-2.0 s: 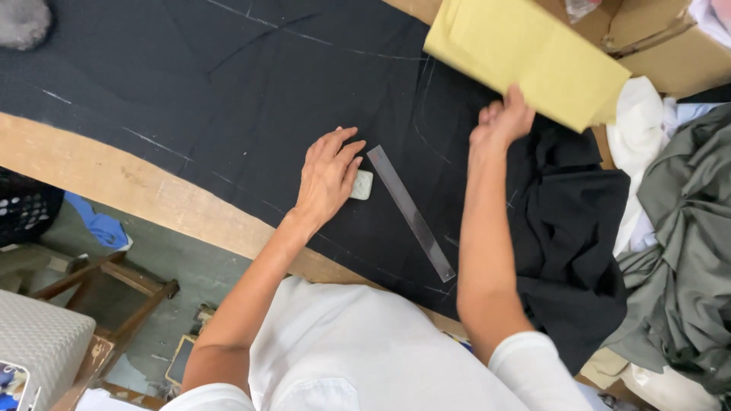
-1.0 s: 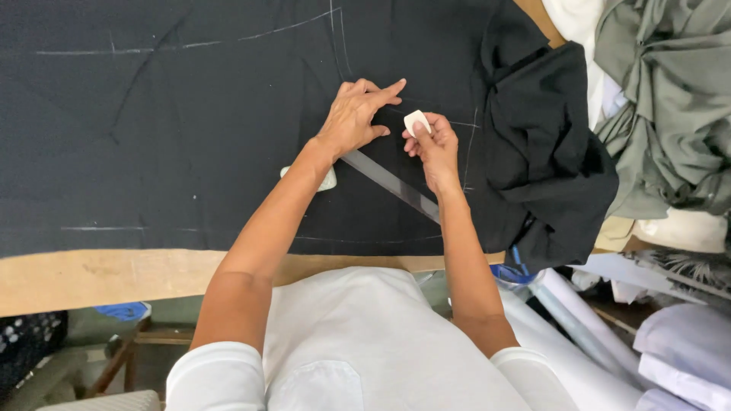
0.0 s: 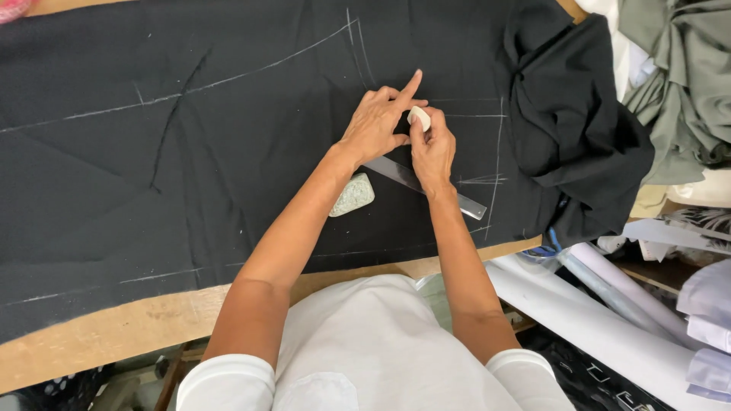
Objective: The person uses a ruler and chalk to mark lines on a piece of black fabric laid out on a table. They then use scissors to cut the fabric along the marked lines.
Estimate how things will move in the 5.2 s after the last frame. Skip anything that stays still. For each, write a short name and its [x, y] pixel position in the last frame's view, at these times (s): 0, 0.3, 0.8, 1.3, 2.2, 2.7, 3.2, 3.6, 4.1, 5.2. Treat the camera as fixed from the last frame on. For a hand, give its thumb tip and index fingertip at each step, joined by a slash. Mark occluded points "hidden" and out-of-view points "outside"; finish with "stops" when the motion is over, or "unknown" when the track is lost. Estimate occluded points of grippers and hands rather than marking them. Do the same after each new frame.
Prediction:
white tailor's chalk: [419, 118] [415, 118] [420, 124] [424, 119] [459, 206] [489, 180] outside outside outside hidden
clear plastic ruler: [418, 185] [418, 185] [418, 185] [418, 185] [408, 172] [461, 158] outside outside outside hidden
metal tailor's scissors: hidden hidden hidden hidden hidden hidden outside outside outside [543, 211]
left hand: [409, 136]/[421, 75] [415, 139]/[410, 64] [409, 143]/[409, 65] [420, 142]/[417, 70] [408, 211]/[398, 183] [436, 261]/[433, 221] [418, 276]/[416, 246] [410, 269]/[392, 242] [409, 262]/[388, 235] [459, 223]/[466, 204]
right hand: [416, 119]/[416, 115] [412, 121]/[411, 116] [416, 124]/[414, 122] [420, 119]/[418, 117] [435, 209]/[452, 194] [468, 187]/[476, 186] outside outside outside [544, 227]/[543, 231]

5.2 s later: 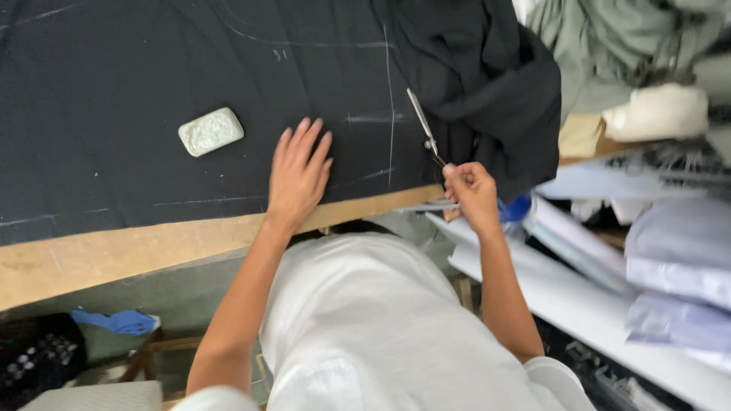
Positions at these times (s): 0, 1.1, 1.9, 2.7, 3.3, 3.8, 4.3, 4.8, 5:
metal tailor's scissors: [433, 145] [399, 250] [391, 251] [390, 231] [391, 229] [392, 225] [389, 214] [389, 215] [391, 207]
left hand: [331, 158]/[331, 134] [374, 208]/[379, 187] [382, 184]/[381, 181] [375, 151]/[379, 129] stops
right hand: [448, 169]/[450, 174] [414, 274]/[400, 289] [394, 279]/[390, 291] [378, 261]/[398, 280] [379, 259]/[401, 278] [381, 253]/[396, 273] [374, 245]/[382, 259] [372, 246]/[384, 261] [377, 234]/[387, 252]

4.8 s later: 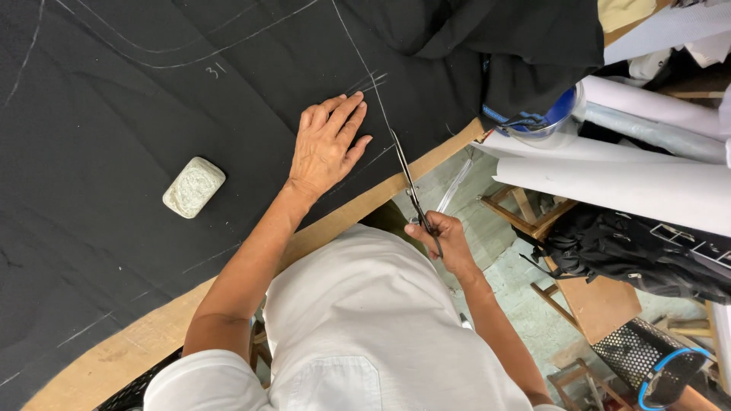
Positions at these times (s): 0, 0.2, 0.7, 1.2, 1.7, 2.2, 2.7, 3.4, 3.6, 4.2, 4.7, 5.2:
metal tailor's scissors: [411, 191] [411, 182] [409, 176] [404, 160] [402, 150] [400, 146] [398, 140] [401, 123] [399, 118] [397, 118] [387, 100] [386, 93]
left hand: [370, 136]/[367, 107] [371, 137]/[367, 107] [371, 136]/[366, 108] [369, 136]/[364, 104] [369, 135]/[364, 103] [356, 92]/[357, 64] [347, 79]/[355, 61] [346, 78]/[351, 53] [345, 78]/[351, 54] [332, 31]/[337, 6] [319, 17]/outside [321, 15]/outside
right hand: [405, 230]/[423, 239] [406, 217]/[422, 230] [401, 216]/[420, 226] [397, 197]/[415, 210] [395, 184]/[414, 200] [392, 182]/[412, 197] [389, 179]/[409, 192] [401, 159]/[420, 174] [398, 156]/[419, 170] [394, 161]/[424, 171] [386, 140]/[428, 151] [385, 132]/[409, 151]

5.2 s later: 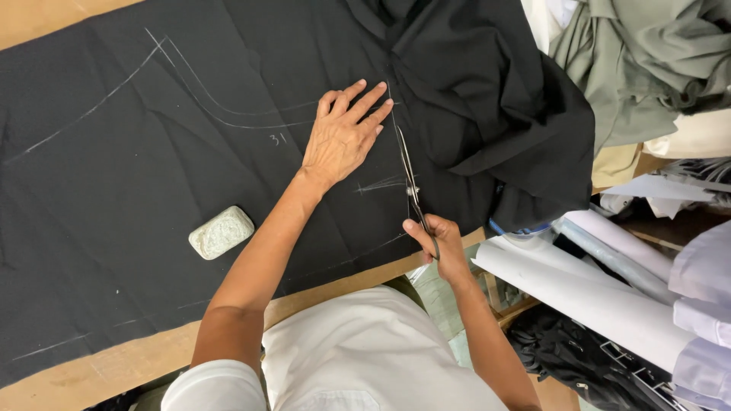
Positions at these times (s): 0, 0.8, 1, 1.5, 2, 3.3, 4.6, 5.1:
metal tailor's scissors: [413, 191] [408, 174] [407, 170] [406, 159] [403, 154] [402, 142] [441, 61] [440, 59]
left hand: [381, 123]/[393, 105] [379, 120]/[384, 94] [377, 119]/[383, 94] [378, 120]/[382, 92] [378, 119]/[382, 91] [384, 161]/[386, 134] [397, 148]/[395, 122] [396, 145]/[392, 118]
right hand: [405, 223]/[422, 244] [399, 206]/[416, 228] [397, 203]/[414, 224] [396, 190]/[411, 214] [394, 185]/[409, 209] [389, 178]/[406, 195] [480, 66]/[507, 55] [485, 68]/[509, 47]

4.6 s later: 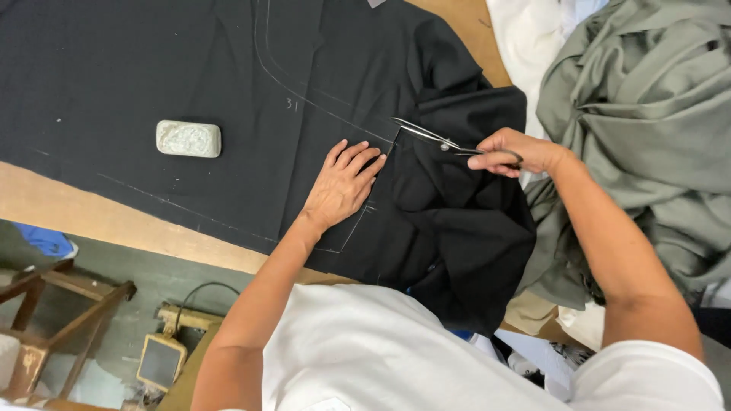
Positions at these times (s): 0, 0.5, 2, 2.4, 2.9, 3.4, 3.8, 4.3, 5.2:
metal tailor's scissors: [447, 143] [447, 142] [436, 141] [436, 143] [422, 135] [407, 127] [405, 127] [405, 127] [400, 126]
left hand: [375, 178]/[386, 158] [375, 175]/[386, 154] [372, 176]/[388, 154] [370, 177]/[387, 155] [370, 177]/[388, 155] [369, 178]/[387, 157] [370, 178]/[387, 157] [364, 206]/[333, 175] [341, 216]/[333, 217]
right hand: [471, 164]/[493, 170] [473, 169]/[497, 167] [459, 173]/[484, 169] [459, 177]/[484, 170] [445, 171]/[469, 164] [426, 160]/[452, 155] [425, 159]/[450, 157] [423, 159]/[454, 151] [421, 154]/[444, 155]

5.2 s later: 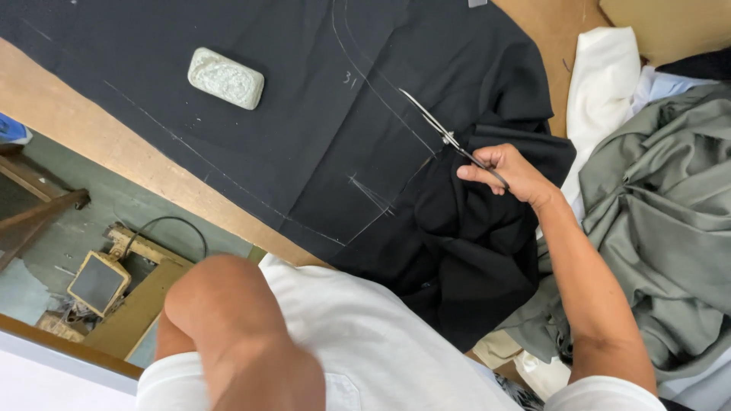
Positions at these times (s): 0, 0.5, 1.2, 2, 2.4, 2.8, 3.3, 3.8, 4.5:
metal tailor's scissors: [448, 137] [449, 137] [448, 136] [439, 127] [435, 124] [436, 124] [424, 112] [425, 112] [416, 104]
left hand: [402, 240]/[392, 236] [384, 135]/[359, 79] stops
right hand: [459, 173]/[481, 182] [459, 170]/[494, 177] [456, 171]/[494, 175] [450, 160]/[491, 161] [448, 155]/[483, 162] [444, 164]/[486, 162] [435, 145]/[473, 148] [434, 150]/[475, 149] [426, 143]/[451, 151]

